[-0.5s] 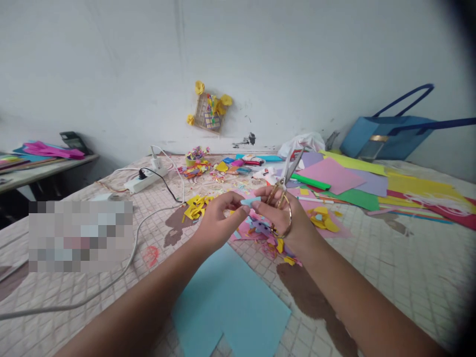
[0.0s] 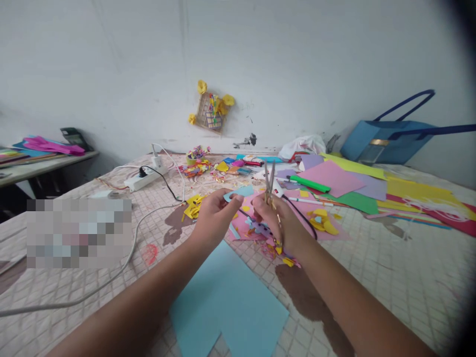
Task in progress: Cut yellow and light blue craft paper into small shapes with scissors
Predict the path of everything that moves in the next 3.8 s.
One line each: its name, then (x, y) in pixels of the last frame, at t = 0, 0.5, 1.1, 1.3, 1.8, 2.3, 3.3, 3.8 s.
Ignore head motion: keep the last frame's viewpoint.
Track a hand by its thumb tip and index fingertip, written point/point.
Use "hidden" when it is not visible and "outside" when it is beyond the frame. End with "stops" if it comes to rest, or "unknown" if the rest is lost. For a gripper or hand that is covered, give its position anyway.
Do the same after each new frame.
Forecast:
gold-handled scissors: (269, 199) (250, 210) (251, 210) (251, 210) (251, 209) (248, 209) (250, 207) (251, 207)
small light blue paper scrap: (231, 197) (231, 200) (231, 200) (231, 199) (230, 198) (236, 197) (242, 202) (246, 204)
right hand: (251, 202)/(257, 212) (237, 224)/(250, 230) (239, 222)/(253, 230) (240, 223)/(253, 230) (241, 222)/(254, 230) (239, 225)/(253, 232) (238, 223)/(255, 230) (240, 219)/(251, 228)

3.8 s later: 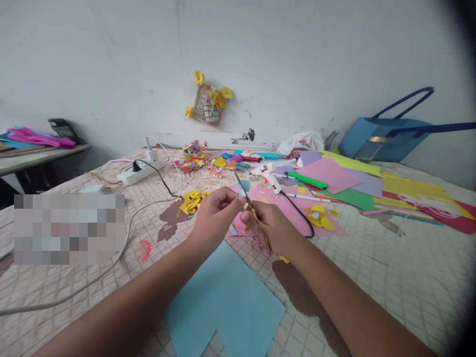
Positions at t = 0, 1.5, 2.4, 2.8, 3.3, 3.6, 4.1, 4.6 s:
gold-handled scissors: (249, 202) (245, 206) (247, 205) (248, 206) (248, 205) (247, 205) (244, 213) (242, 211)
left hand: (244, 199)/(239, 207) (233, 191)/(231, 198) (236, 195)/(234, 201) (236, 199)/(236, 204) (235, 197)/(236, 200) (228, 188)/(232, 170) (234, 197)/(240, 197) (232, 194)/(235, 197)
right hand: (237, 215)/(248, 224) (233, 220)/(250, 229) (234, 218)/(250, 226) (233, 220)/(249, 226) (233, 218)/(250, 225) (233, 216)/(253, 224) (229, 221)/(250, 223) (232, 221)/(252, 222)

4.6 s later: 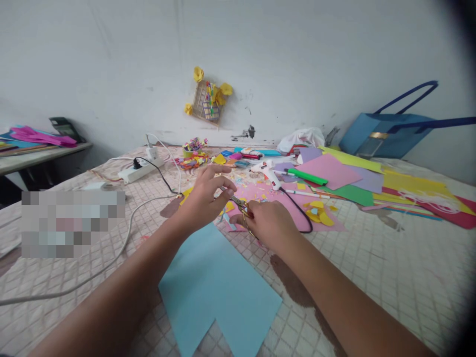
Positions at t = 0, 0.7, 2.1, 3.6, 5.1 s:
gold-handled scissors: (241, 206) (244, 201) (240, 203) (450, 146) (328, 161)
left hand: (230, 190)/(234, 192) (234, 182)/(233, 178) (232, 181)/(229, 178) (314, 194)/(324, 190) (213, 199)/(207, 191)
right hand: (231, 216)/(250, 217) (235, 210)/(242, 220) (228, 213)/(233, 225) (468, 137)/(385, 168) (317, 164)/(304, 191)

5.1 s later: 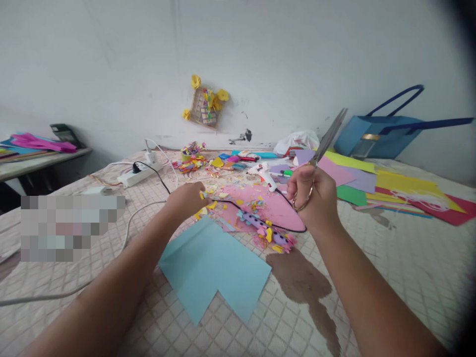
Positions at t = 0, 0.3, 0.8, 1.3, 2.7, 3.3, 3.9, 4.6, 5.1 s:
gold-handled scissors: (315, 163) (316, 163) (311, 163) (286, 175) (311, 190) (310, 185) (249, 200) (237, 209) (236, 207)
large light blue paper sheet: (214, 264) (214, 264) (214, 264) (208, 252) (259, 186) (237, 163) (210, 128) (251, 148) (243, 143)
left hand: (211, 201)/(205, 194) (225, 222)/(221, 223) (204, 217)/(192, 218) (200, 212)/(198, 211) (252, 211)/(251, 205) (219, 178)/(219, 177) (193, 163)/(191, 160) (220, 181)/(205, 164) (216, 179)/(199, 159)
right hand: (305, 166)/(295, 191) (303, 165)/(295, 190) (299, 166)/(293, 190) (257, 191)/(273, 194) (281, 181)/(293, 185) (259, 191)/(274, 191) (238, 208)/(247, 222) (226, 225)/(230, 228) (225, 222)/(245, 237)

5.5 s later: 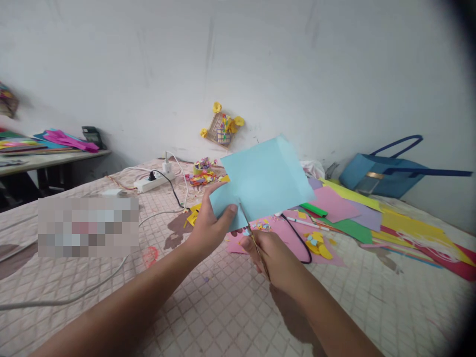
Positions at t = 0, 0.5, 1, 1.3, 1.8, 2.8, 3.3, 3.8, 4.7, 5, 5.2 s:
gold-handled scissors: (249, 229) (252, 225) (253, 220) (253, 219) (255, 225) (270, 219) (281, 212) (283, 210) (266, 220) (251, 220) (260, 214)
large light blue paper sheet: (264, 181) (260, 189) (268, 195) (267, 195) (306, 227) stops
light blue paper rectangle: hidden hidden hidden hidden (236, 218) (241, 241) (247, 210) (252, 222) (244, 241) (242, 240) (244, 231)
left hand: (236, 206)/(224, 187) (243, 214)/(234, 190) (247, 218)/(237, 194) (246, 219)/(237, 195) (245, 222)/(239, 194) (252, 236)/(245, 234) (240, 210)/(234, 208) (243, 219)/(241, 216) (229, 229)/(237, 233) (232, 219)/(239, 217) (233, 204)/(237, 212)
right hand: (238, 241)/(255, 259) (241, 239)/(254, 257) (242, 238)/(242, 249) (243, 237)/(242, 248) (242, 238)/(251, 251) (254, 227)/(260, 231) (263, 215)/(268, 221) (271, 209)/(267, 218) (250, 240)/(251, 235) (246, 244)/(246, 233) (249, 235)/(254, 226)

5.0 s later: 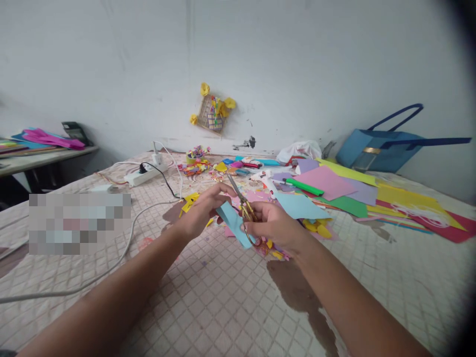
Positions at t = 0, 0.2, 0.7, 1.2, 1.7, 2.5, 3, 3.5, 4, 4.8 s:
gold-handled scissors: (244, 203) (252, 197) (258, 189) (258, 192) (249, 194) (243, 203) (244, 202) (245, 204) (260, 198) (247, 201)
light blue paper rectangle: (236, 223) (237, 214) (239, 209) (238, 209) (234, 204) (231, 213) (228, 212) (229, 213) (235, 227) (229, 217)
left hand: (224, 204)/(231, 201) (223, 188)/(230, 196) (239, 202)/(233, 216) (236, 200)/(231, 220) (232, 196)/(226, 217) (235, 198)/(231, 203) (234, 193)/(231, 201) (232, 193)/(226, 204) (240, 204)/(234, 214) (227, 192)/(223, 204)
right hand: (240, 227)/(240, 216) (242, 218)/(247, 209) (242, 213)/(251, 204) (241, 217)/(250, 204) (237, 225)/(246, 212) (230, 235)/(240, 221) (229, 231)/(241, 219) (229, 232)/(241, 220) (238, 212)/(252, 210) (235, 222)/(242, 219)

